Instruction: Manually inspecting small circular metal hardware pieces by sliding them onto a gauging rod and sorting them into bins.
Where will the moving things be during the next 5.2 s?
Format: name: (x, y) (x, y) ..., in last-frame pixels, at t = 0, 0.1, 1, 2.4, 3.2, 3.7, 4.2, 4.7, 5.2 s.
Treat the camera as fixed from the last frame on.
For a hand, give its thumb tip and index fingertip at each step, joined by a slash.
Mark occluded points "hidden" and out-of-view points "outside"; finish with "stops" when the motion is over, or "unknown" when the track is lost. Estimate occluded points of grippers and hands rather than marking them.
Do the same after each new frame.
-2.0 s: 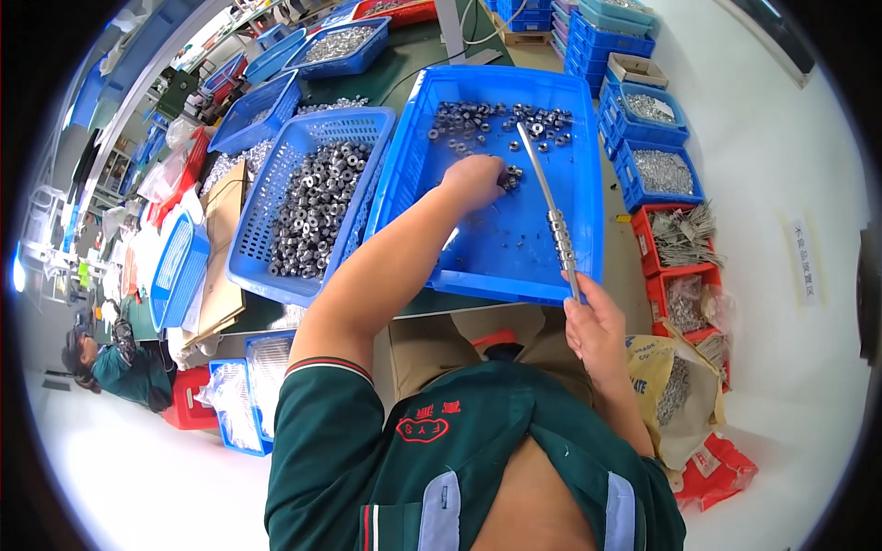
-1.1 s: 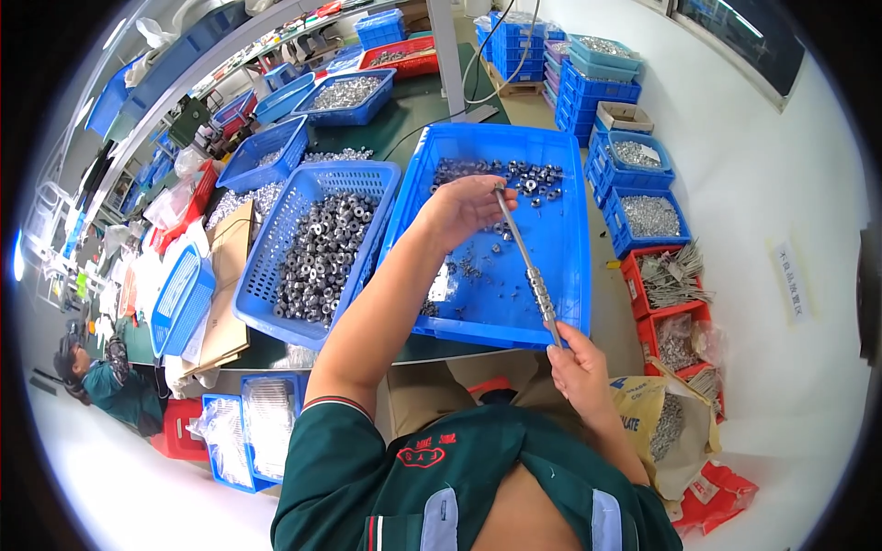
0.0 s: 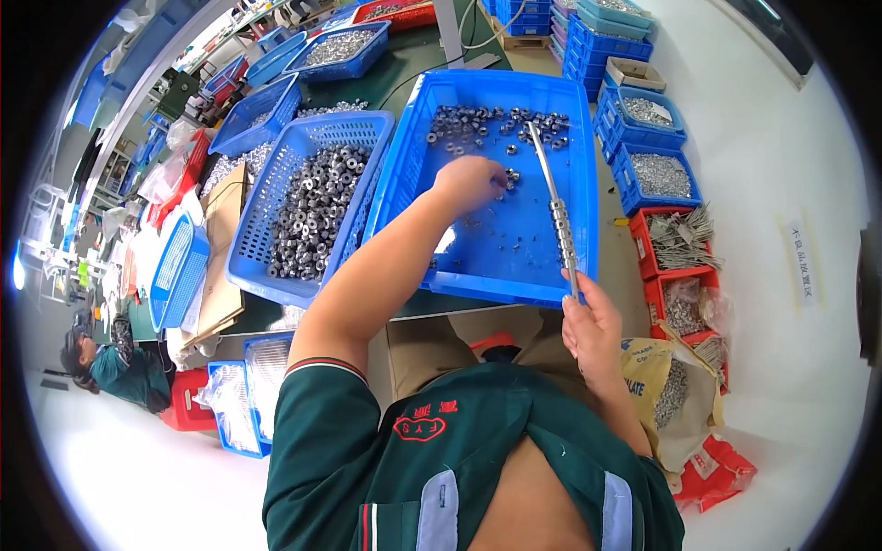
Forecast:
metal gauging rod: (558, 211) (557, 211) (539, 219) (553, 214) (545, 221) (539, 221) (543, 217) stops
small metal ring: hidden hidden hidden hidden (496, 137) (495, 134) (531, 190) hidden hidden
left hand: (498, 189)/(502, 181) (499, 199)/(500, 192) (492, 130)/(506, 128) (498, 204)/(508, 190) (490, 135)/(497, 127) (491, 129)/(503, 126) (533, 177)/(539, 183) (480, 194)/(480, 182) (476, 195)/(479, 194)

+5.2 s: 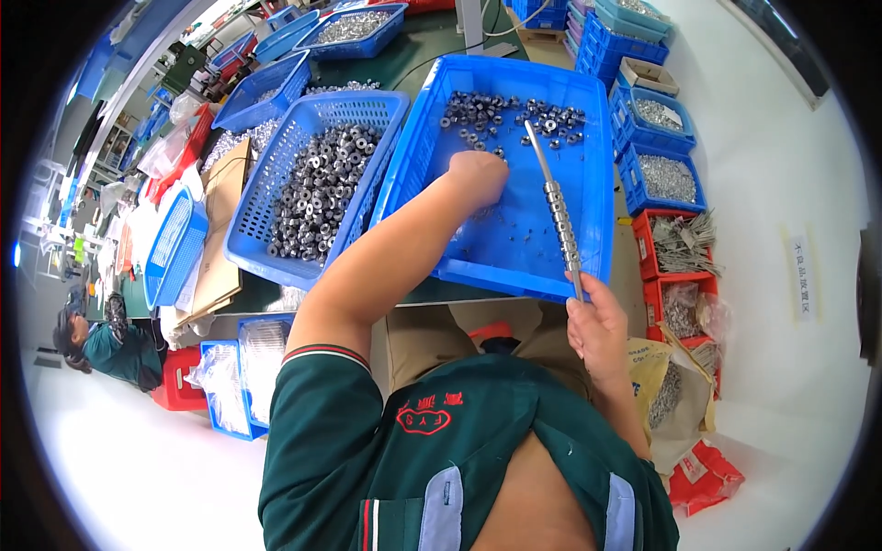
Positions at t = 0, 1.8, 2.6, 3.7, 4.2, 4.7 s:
left hand: (487, 185)/(490, 185) (473, 184)/(473, 176) (510, 115)/(521, 124) (495, 175)/(500, 164) (478, 209)/(480, 194) (504, 114)/(517, 120)

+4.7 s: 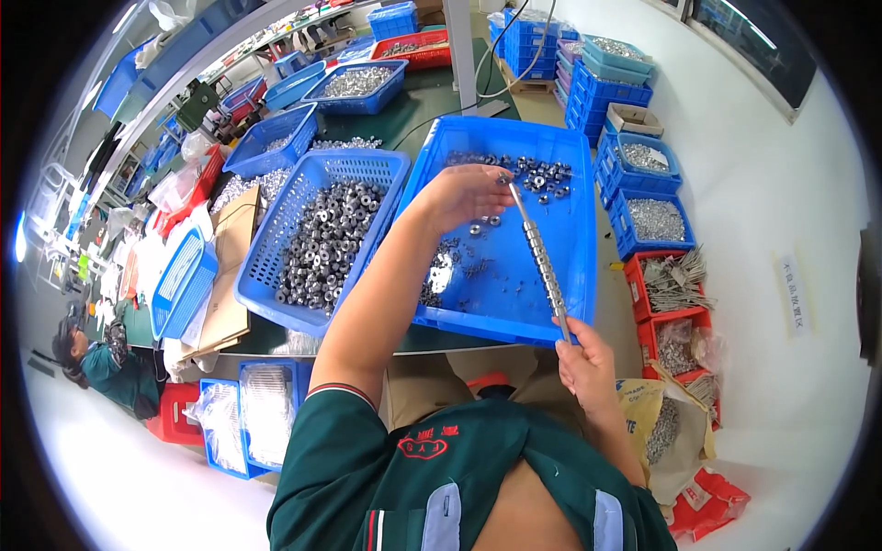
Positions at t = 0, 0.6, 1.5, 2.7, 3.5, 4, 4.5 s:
small metal ring: (503, 180) (526, 214) hidden hidden hidden hidden hidden
left hand: (496, 173)/(508, 176) (522, 207)/(529, 213) (490, 196)/(491, 196) (503, 183)/(510, 185) (472, 206)/(475, 199) (471, 210)/(469, 202) (497, 177)/(507, 180)

